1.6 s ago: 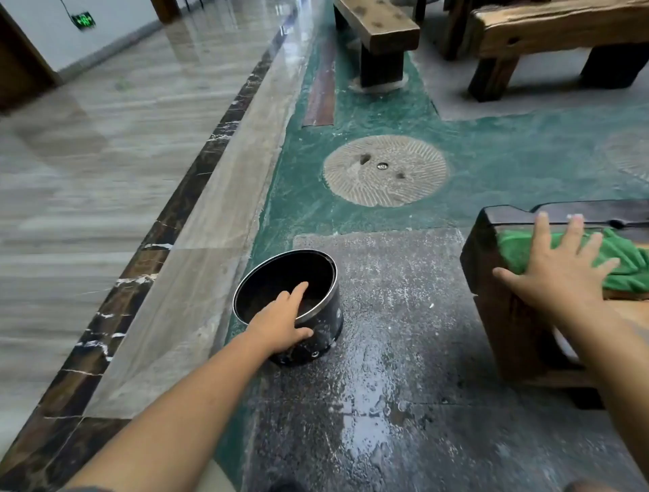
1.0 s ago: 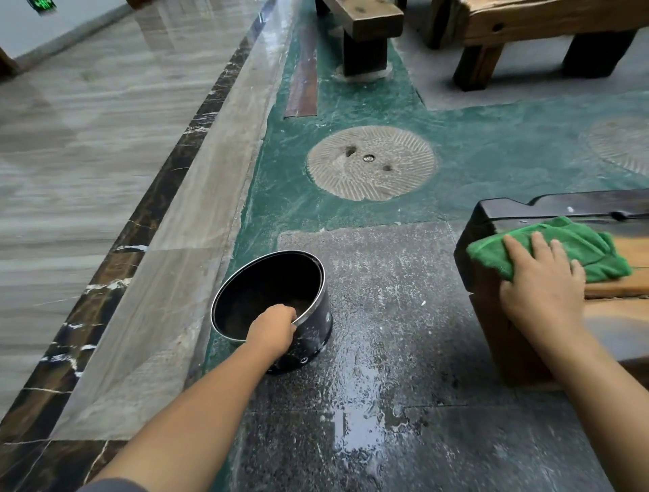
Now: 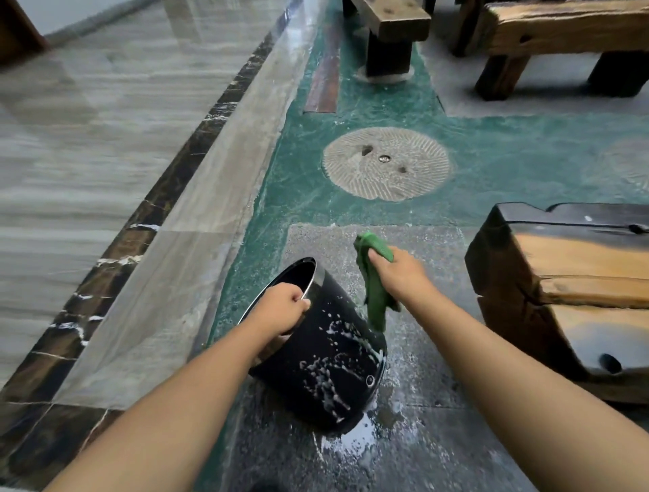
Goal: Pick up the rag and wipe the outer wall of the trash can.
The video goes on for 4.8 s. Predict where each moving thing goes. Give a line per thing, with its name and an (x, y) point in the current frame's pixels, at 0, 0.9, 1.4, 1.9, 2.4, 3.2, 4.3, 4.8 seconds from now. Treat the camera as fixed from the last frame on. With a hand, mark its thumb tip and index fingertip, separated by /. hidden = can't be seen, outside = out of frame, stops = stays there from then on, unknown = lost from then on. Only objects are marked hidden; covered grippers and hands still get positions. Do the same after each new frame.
black trash can with silver rim: (316, 347) (299, 335) (300, 333) (305, 331) (299, 331) (298, 335) (314, 326) (309, 326)
green rag: (375, 276) (318, 276) (290, 301) (289, 331) (319, 306) (348, 335) (303, 316) (358, 343)
left hand: (307, 300)/(292, 311) (301, 285)/(290, 297) (284, 275)/(268, 291) (279, 270)/(275, 286) (284, 274)/(274, 291) (276, 279)/(265, 298) (290, 265)/(285, 280) (296, 269)/(286, 284)
right hand: (368, 249)/(367, 262) (318, 247)/(326, 266) (277, 308)/(295, 275) (257, 368)/(283, 327) (313, 290)/(322, 277) (346, 328)/(352, 309) (284, 326)/(305, 294) (352, 333)/(367, 319)

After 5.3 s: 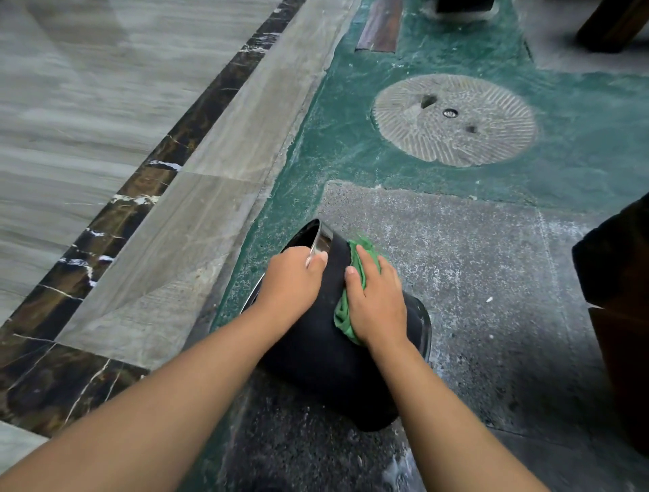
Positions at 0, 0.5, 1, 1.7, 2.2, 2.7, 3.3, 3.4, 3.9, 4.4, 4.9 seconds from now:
black trash can with silver rim: (337, 327) (331, 349) (322, 398) (309, 481) (351, 411) (346, 321) (345, 321) (347, 322) (343, 331) (348, 343) (333, 367)
green rag: (354, 292) (415, 345) (398, 345) (384, 479) (413, 439) (401, 350) (355, 294) (351, 282) (416, 338) (383, 318) (429, 353)
left hand: (320, 250)/(303, 273) (291, 306)/(264, 330) (286, 384)/(256, 412) (302, 329)/(268, 352) (371, 344)/(350, 358) (320, 280)/(300, 295) (340, 256)/(327, 290) (337, 260)/(328, 291) (342, 279)/(320, 313) (355, 299)/(328, 327) (302, 347)/(266, 368)
right hand: (350, 270)/(360, 248) (415, 317)/(412, 307) (377, 303)/(358, 302) (380, 446)/(367, 404) (419, 407)/(413, 379) (400, 343)/(405, 315) (350, 276)/(354, 243) (346, 251)/(343, 222) (412, 300)/(405, 286) (387, 277)/(384, 253) (409, 307)/(400, 327)

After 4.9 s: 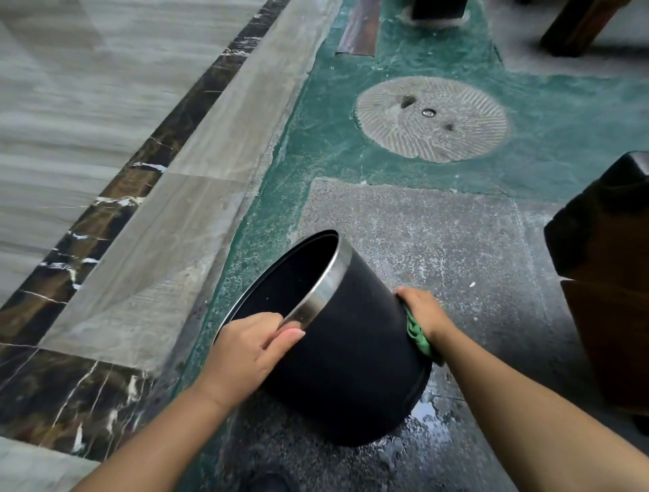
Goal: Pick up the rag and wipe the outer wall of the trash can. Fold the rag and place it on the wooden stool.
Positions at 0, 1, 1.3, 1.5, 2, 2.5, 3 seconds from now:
black trash can with silver rim: (330, 338) (315, 256) (315, 260) (315, 265) (332, 277) stops
green rag: (418, 332) (310, 357) (327, 352) (345, 343) (387, 308) (401, 314) (401, 316)
left hand: (299, 324)/(265, 345) (353, 255)/(323, 271) (360, 269)/(333, 281) (369, 275)/(348, 274) (394, 320)/(372, 291) (415, 296)/(416, 250) (375, 280)/(374, 253)
right hand: (398, 289)/(390, 309) (330, 346)/(338, 330) (346, 338)/(351, 319) (366, 328)/(372, 306) (411, 292)/(419, 267) (444, 289)/(423, 291) (477, 277)/(410, 283)

